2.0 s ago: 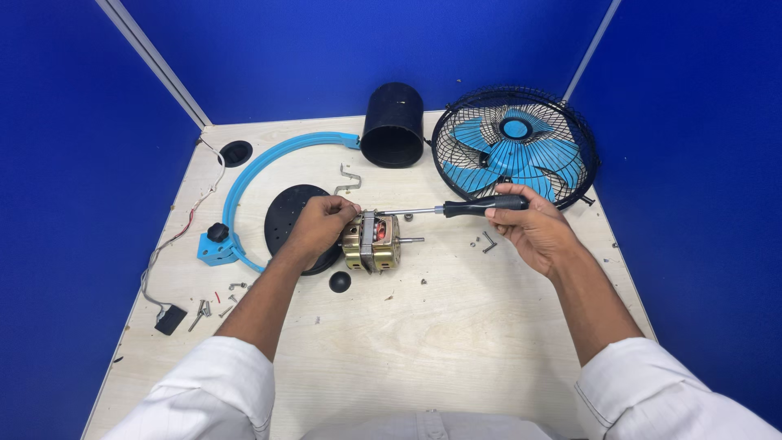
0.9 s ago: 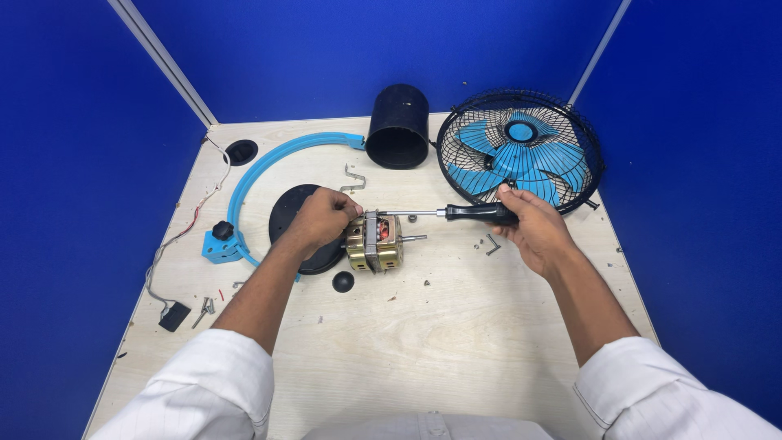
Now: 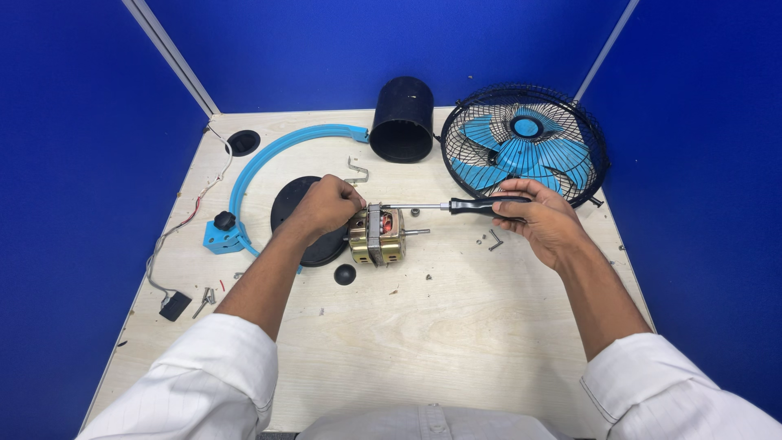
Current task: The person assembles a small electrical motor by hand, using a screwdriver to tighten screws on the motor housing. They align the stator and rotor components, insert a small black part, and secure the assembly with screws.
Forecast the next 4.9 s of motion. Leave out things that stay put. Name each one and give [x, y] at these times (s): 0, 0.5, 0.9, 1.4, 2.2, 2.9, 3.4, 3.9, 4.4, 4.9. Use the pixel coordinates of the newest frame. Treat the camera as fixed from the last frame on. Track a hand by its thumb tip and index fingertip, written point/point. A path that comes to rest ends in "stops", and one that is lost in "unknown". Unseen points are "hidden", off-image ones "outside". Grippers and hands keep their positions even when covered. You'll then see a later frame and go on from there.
right hand: [496, 205]/[498, 192] [521, 177]/[500, 204] [496, 211]/[494, 197] [506, 190]/[495, 207] [493, 223]/[494, 209] [496, 231]/[495, 210] [498, 225]/[497, 205] [499, 227]/[499, 201] [513, 194]/[492, 206] [500, 196]/[494, 201]

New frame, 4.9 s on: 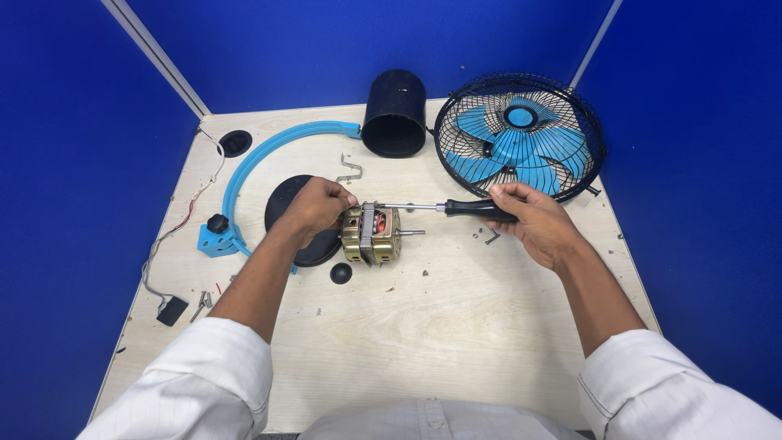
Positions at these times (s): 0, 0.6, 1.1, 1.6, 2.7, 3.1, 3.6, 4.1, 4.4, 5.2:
black-handled screwdriver: [459, 207] [468, 217] [480, 221] [518, 206] [511, 215] [487, 213] [470, 216] [466, 215] stops
brass-colored fan motor: [370, 236] [372, 233] [372, 233] [372, 233] [372, 233] [381, 235] [375, 225] [382, 221] [381, 224] [379, 230]
small metal screw: [374, 205] [383, 207] [397, 208] hidden hidden [479, 236] stops
left hand: [353, 200]/[353, 208] [376, 192]/[375, 195] [392, 206]/[400, 208] [452, 201]/[464, 196] [487, 226]/[481, 219] [424, 204]/[401, 190] [396, 221]/[371, 205] [399, 232]/[371, 191] [402, 236]/[370, 193] [399, 239]/[374, 198]
right hand: [493, 191]/[487, 196] [502, 207]/[498, 215] [514, 211]/[511, 218] [560, 209]/[553, 215] [548, 221]/[544, 225] [522, 215]/[522, 221] [505, 215]/[503, 221] [503, 213]/[501, 220] [504, 214]/[504, 220] [499, 210]/[495, 231]

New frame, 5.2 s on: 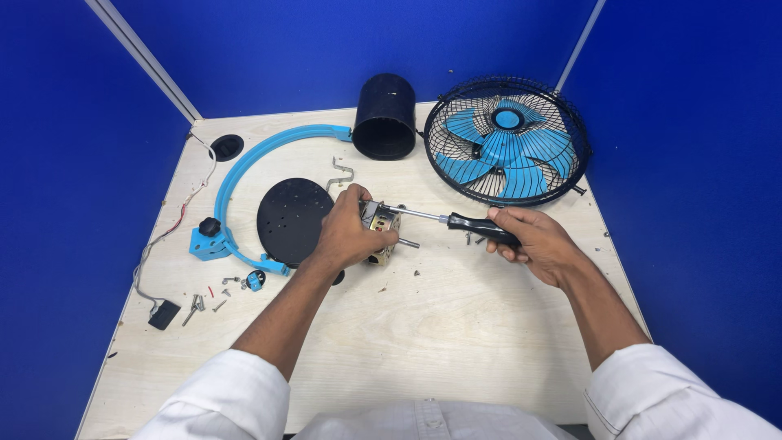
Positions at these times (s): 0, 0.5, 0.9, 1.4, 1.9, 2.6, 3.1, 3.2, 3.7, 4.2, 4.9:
black-handled screwdriver: [458, 221] [458, 230] [462, 229] [463, 221] [461, 221] [468, 208] [468, 209] [469, 211] [466, 214] stops
left hand: [394, 241]/[367, 201] [395, 242]/[365, 203] [393, 234]/[370, 222] [364, 211]/[368, 215] [362, 214]/[367, 215] [366, 210]/[371, 211] stops
right hand: [492, 211]/[489, 232] [477, 249]/[480, 233] [499, 226]/[500, 219] [497, 210]/[497, 214] [504, 199]/[492, 224] [514, 184]/[503, 203] [505, 206]/[509, 191] [516, 193]/[509, 203] [498, 222]/[505, 197] [495, 211]/[497, 205] [496, 226]/[503, 202]

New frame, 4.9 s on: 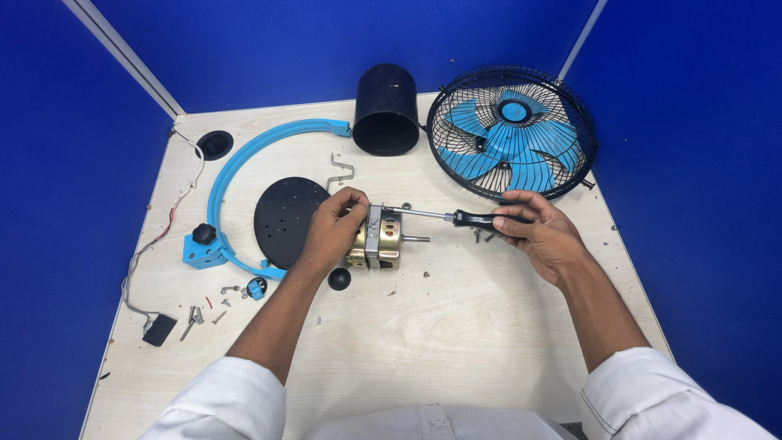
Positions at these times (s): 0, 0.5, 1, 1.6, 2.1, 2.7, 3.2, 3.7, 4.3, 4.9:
right hand: [498, 224]/[504, 199] [512, 198]/[498, 213] [496, 217]/[506, 195] [500, 204]/[496, 204] [509, 195]/[500, 204] [515, 194]/[497, 220] [506, 197]/[499, 204] [500, 209]/[503, 191] stops

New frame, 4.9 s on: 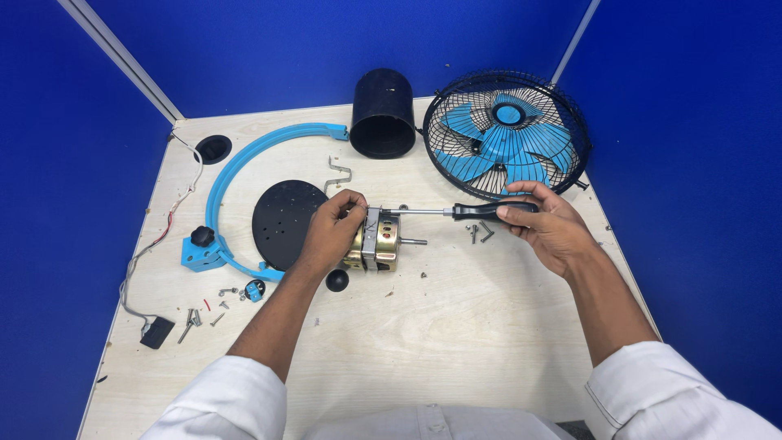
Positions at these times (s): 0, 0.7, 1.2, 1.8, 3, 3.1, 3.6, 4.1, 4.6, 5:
right hand: [499, 208]/[504, 191] [498, 220]/[504, 189] [494, 224]/[494, 206] [495, 217]/[490, 208] [512, 218]/[509, 176] [518, 187]/[508, 175] [511, 191]/[494, 204] [498, 222]/[495, 196] [513, 189]/[495, 205] [511, 202]/[501, 201]

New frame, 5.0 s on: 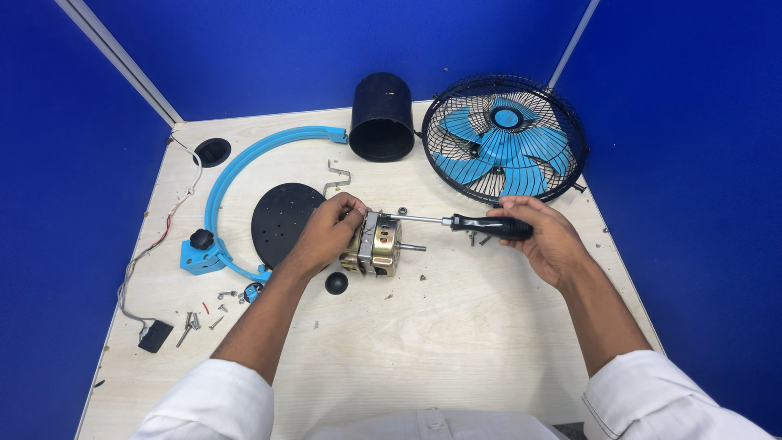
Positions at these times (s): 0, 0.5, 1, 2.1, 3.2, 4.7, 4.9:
right hand: [509, 205]/[500, 204] [492, 226]/[493, 209] [493, 229]/[495, 214] [491, 219]/[490, 209] [491, 224]/[493, 198] [497, 226]/[492, 212] [509, 207]/[488, 221]

